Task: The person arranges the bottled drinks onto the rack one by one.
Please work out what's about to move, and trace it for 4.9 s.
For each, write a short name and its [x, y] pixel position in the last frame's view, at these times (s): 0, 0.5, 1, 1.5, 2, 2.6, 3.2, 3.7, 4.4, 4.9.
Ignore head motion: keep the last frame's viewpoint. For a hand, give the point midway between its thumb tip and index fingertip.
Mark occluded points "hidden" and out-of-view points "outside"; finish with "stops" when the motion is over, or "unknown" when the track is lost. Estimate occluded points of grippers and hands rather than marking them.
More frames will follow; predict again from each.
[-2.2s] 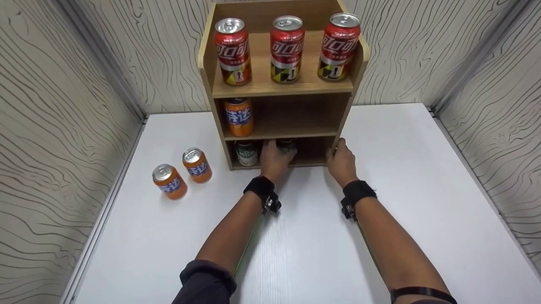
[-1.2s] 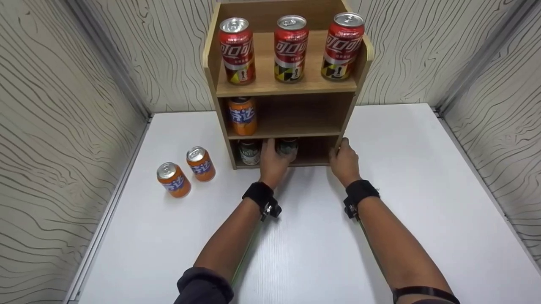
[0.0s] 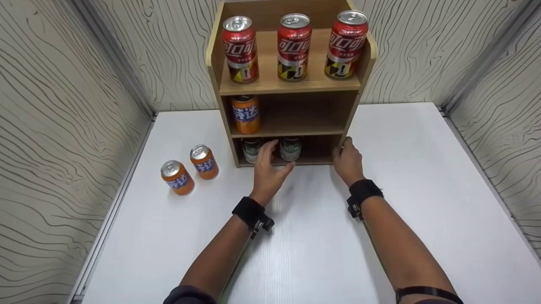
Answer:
left hand: [293, 159] [290, 159] [268, 161] [238, 158] [215, 160] [191, 168] [170, 172] [170, 176] [175, 176] [181, 175]

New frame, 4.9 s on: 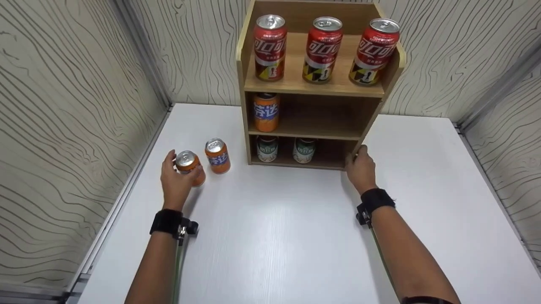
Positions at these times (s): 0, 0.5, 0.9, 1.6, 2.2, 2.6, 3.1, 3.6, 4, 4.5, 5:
left hand: [195, 166] [196, 167] [198, 169] [196, 169] [192, 171] [191, 170] [191, 169] [195, 165] [197, 163] [201, 162] [204, 158]

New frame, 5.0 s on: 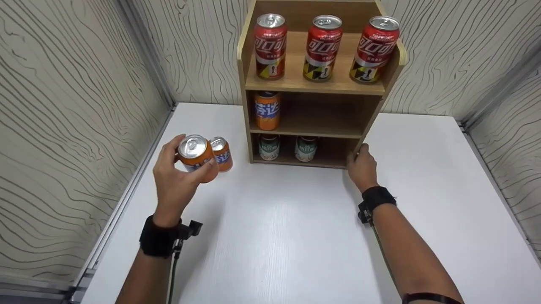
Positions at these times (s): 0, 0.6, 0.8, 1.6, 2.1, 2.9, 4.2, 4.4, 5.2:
orange Fanta can: [198, 159] [202, 153] [204, 150] [224, 137] [235, 130] [264, 126] [289, 119] [293, 120] [305, 122]
left hand: [206, 156] [210, 150] [212, 145] [233, 132] [244, 125] [274, 120] [301, 112] [305, 112] [317, 116]

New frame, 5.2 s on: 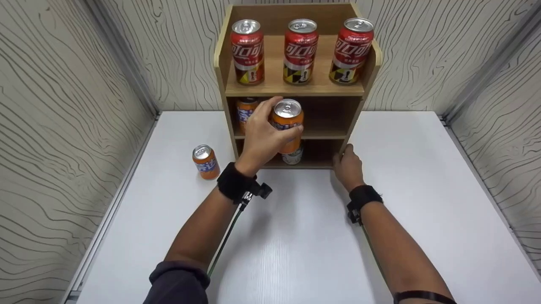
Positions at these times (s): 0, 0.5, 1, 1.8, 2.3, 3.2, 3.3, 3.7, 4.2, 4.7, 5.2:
orange Fanta can: [287, 127] [290, 127] [290, 125] [294, 121] [295, 119] stops
left hand: [299, 120] [302, 120] [301, 119] [305, 116] [305, 113] stops

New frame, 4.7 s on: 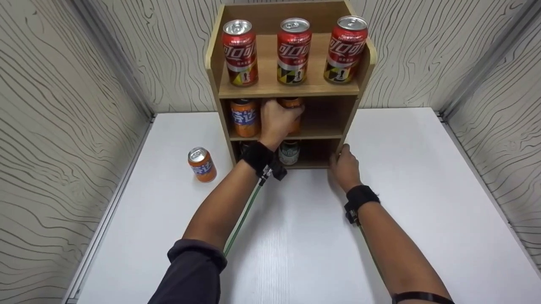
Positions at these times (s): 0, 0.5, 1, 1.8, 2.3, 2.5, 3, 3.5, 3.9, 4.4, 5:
left hand: [302, 108] [302, 109] [301, 108] [297, 113] [297, 119] [297, 122] [296, 131] [287, 143] [274, 152] [260, 159] [238, 166]

